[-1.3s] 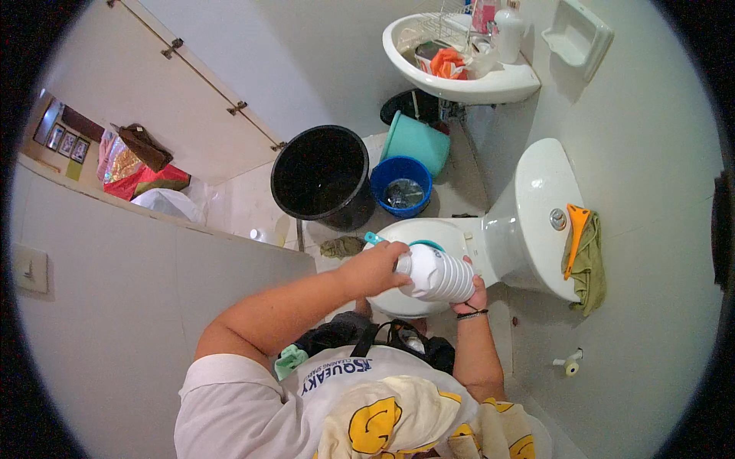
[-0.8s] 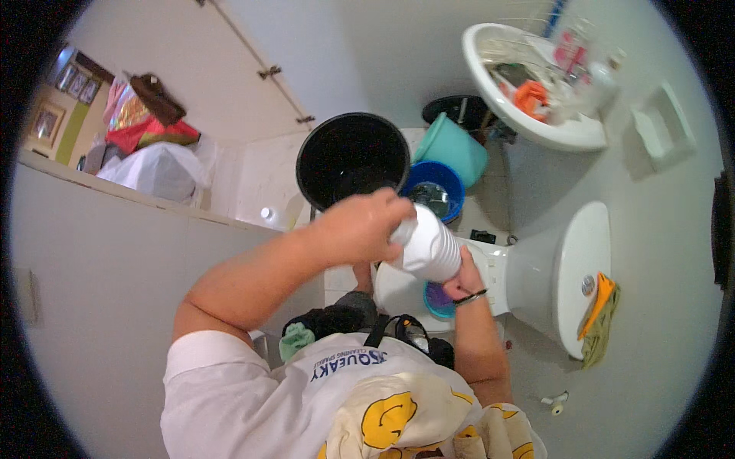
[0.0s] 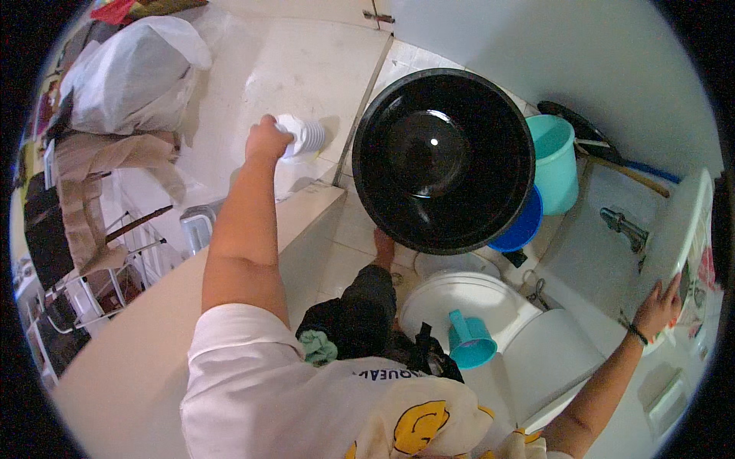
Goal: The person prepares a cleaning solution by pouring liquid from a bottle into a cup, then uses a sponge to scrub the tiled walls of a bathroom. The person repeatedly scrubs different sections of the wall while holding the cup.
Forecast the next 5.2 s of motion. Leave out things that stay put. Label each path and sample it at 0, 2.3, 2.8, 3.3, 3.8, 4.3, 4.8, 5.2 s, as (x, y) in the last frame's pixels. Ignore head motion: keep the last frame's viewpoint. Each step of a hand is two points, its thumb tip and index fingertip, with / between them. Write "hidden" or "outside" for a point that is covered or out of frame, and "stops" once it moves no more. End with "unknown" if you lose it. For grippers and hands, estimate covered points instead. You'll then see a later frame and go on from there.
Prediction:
white ribbed bottle with blue lettering: hidden (266, 178) (280, 145) (464, 357) (486, 432) (468, 402) (465, 389) (469, 387)
left hand: (290, 138)/(274, 122) (251, 191)/(245, 179) (253, 157)/(249, 131) (405, 380)/(449, 349) outside (474, 399)/(478, 367) (468, 381)/(463, 361) (463, 390)/(447, 359)

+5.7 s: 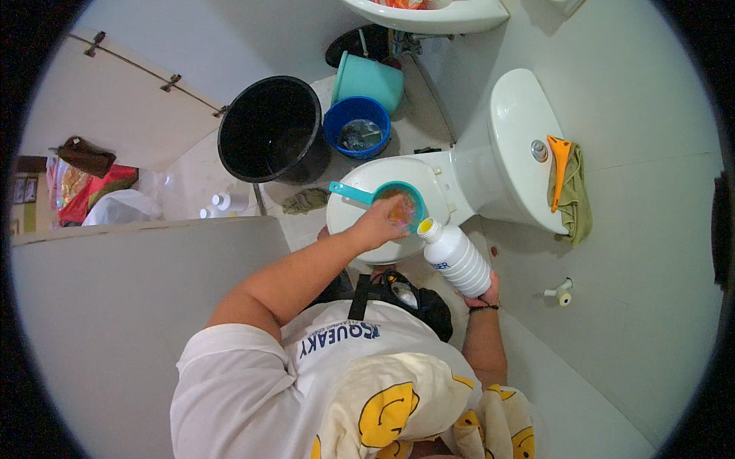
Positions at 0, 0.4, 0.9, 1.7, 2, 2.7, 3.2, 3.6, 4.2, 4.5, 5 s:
white ribbed bottle with blue lettering: (456, 258) (452, 224) (223, 102) (174, 210) (192, 234) (223, 237) (217, 220) (219, 221) hidden hidden hidden
left hand: (407, 236)/(401, 198) (419, 228)/(446, 188) (224, 109)/(232, 83) (171, 217)/(164, 223) (190, 241)/(182, 247) (226, 246)/(220, 249) (224, 232)/(214, 232) (251, 205)/(235, 205) (252, 189)/(240, 172) (319, 160)/(319, 132) (331, 180)/(332, 157)
right hand: (490, 265)/(471, 255) (487, 224)/(459, 209) (401, 108)/(408, 101) (389, 3)/outside outside outside outside (362, 18)/outside (466, 329)/(476, 320) (446, 374)/(455, 371) (397, 421)/(405, 422)

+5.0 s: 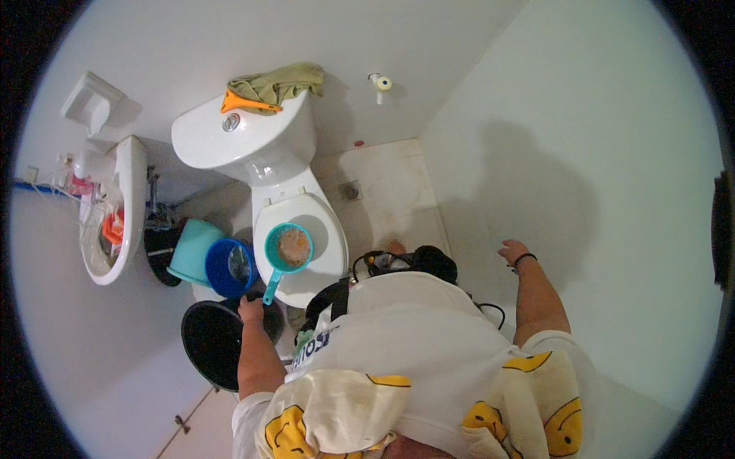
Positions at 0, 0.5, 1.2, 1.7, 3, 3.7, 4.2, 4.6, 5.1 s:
left hand: (261, 299)/(244, 296) (280, 280)/(260, 278) (268, 313)/(253, 317) (292, 358)/(280, 367) (297, 346)/(284, 354) (291, 349)/(281, 358) (276, 328)/(262, 334) (283, 316)/(266, 318) (277, 306)/(262, 301)
right hand: (498, 251)/(503, 241) (493, 191)/(492, 181) (460, 162)/(459, 160) (425, 142)/(424, 133) (425, 131)/(426, 123) (415, 136)/(414, 127) (452, 157)/(452, 148) (467, 190)/(466, 180) (501, 221)/(502, 211)

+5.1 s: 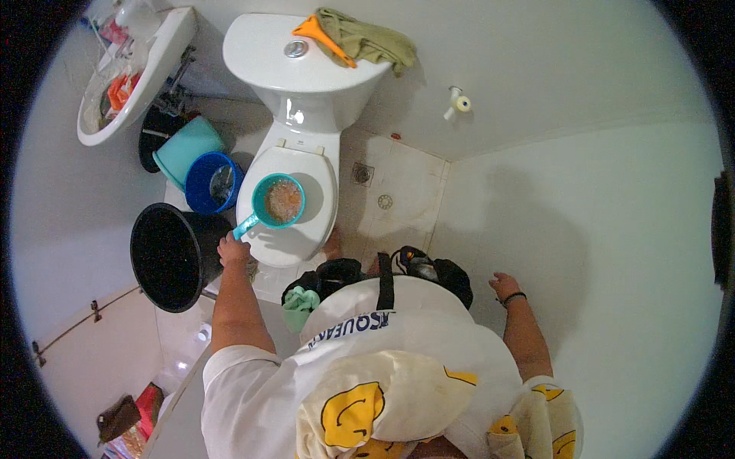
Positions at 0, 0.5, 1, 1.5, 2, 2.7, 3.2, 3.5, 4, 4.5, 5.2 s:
teal plastic dipper cup: (278, 201) (278, 200) (281, 204) (283, 203) (283, 203) (283, 203) (283, 203) (283, 203) (283, 203) (283, 203) (337, 187)
dark green scouring pad: hidden hidden hidden hidden hidden hidden hidden (223, 178) (215, 175) (285, 186) (334, 182)
left hand: (244, 245)/(232, 232) (254, 237)/(251, 230) (266, 240)/(263, 232) (247, 294)/(231, 289) (236, 240)/(226, 234) (238, 186)/(235, 190) (236, 194)/(235, 196) (226, 179)/(226, 180) (217, 188)/(213, 183) (285, 202)/(279, 197) (296, 209)/(294, 197)
right hand: (489, 282)/(494, 274) (482, 272)/(488, 259) (487, 265)/(493, 256) (429, 172)/(423, 150) (285, 71)/(267, 49) (272, 59)/(286, 15) (280, 52)/(305, 9) (277, 59)/(290, 17) (278, 70)/(268, 38) (385, 185)/(377, 159) (422, 239)/(427, 222)

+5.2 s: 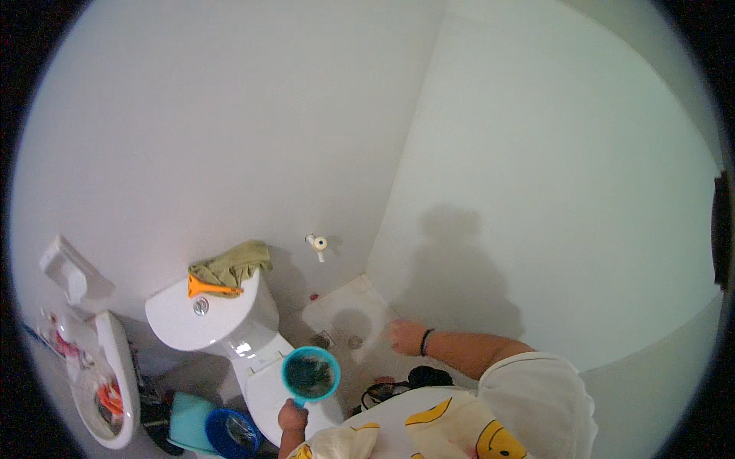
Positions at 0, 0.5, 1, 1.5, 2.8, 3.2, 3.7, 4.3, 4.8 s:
teal plastic dipper cup: (310, 374) (410, 289) (442, 266) (410, 251) (375, 271) (376, 260) (354, 277) (357, 269) (356, 261)
dark green scouring pad: (305, 373) (388, 288) (419, 271) (411, 245) outside outside (444, 113) (425, 181) (485, 60)
left hand: (302, 412)/(293, 406) (375, 325)/(367, 317) (409, 294)/(403, 288) (380, 271)/(376, 266) (351, 289)/(345, 289) (350, 279)/(347, 276) (330, 301)/(328, 295) (330, 295)/(325, 290) (334, 289)/(328, 284)
right hand: (393, 346)/(383, 334) (388, 301)/(386, 286) (412, 275)/(411, 273) (417, 245)/(421, 244) (478, 0)/outside (454, 5)/outside (428, 121)/(427, 99) (408, 193)/(407, 166) (454, 72)/(463, 45)

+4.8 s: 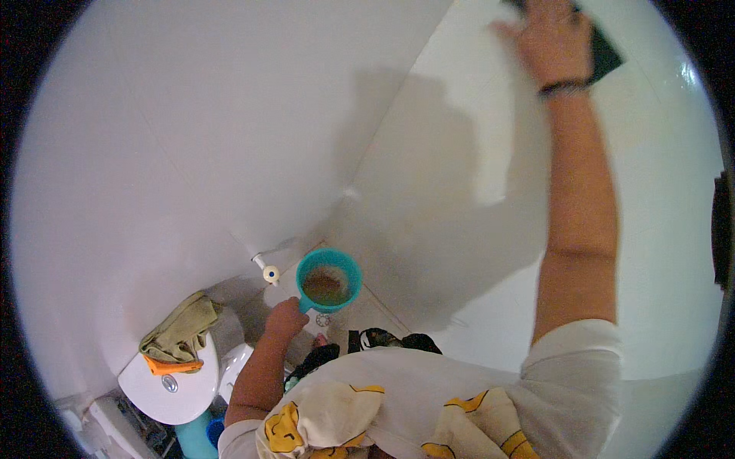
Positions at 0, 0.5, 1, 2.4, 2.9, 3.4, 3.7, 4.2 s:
teal plastic dipper cup: (328, 280) (326, 283) (351, 288) (380, 336) (377, 344) (400, 324) (415, 330) (398, 311)
dark green scouring pad: (571, 37) (589, 98) (493, 234) hidden (571, 274) hidden hidden (662, 209)
left hand: (306, 319)/(298, 310) (299, 319)/(291, 307) (315, 324)/(308, 311) (349, 373)/(340, 361) (346, 380)/(335, 366) (366, 356)/(356, 342) (376, 353)/(368, 338) (359, 324)/(353, 309)
right hand: (507, 32)/outside (540, 95)/(569, 57) (464, 244)/(476, 207) unknown

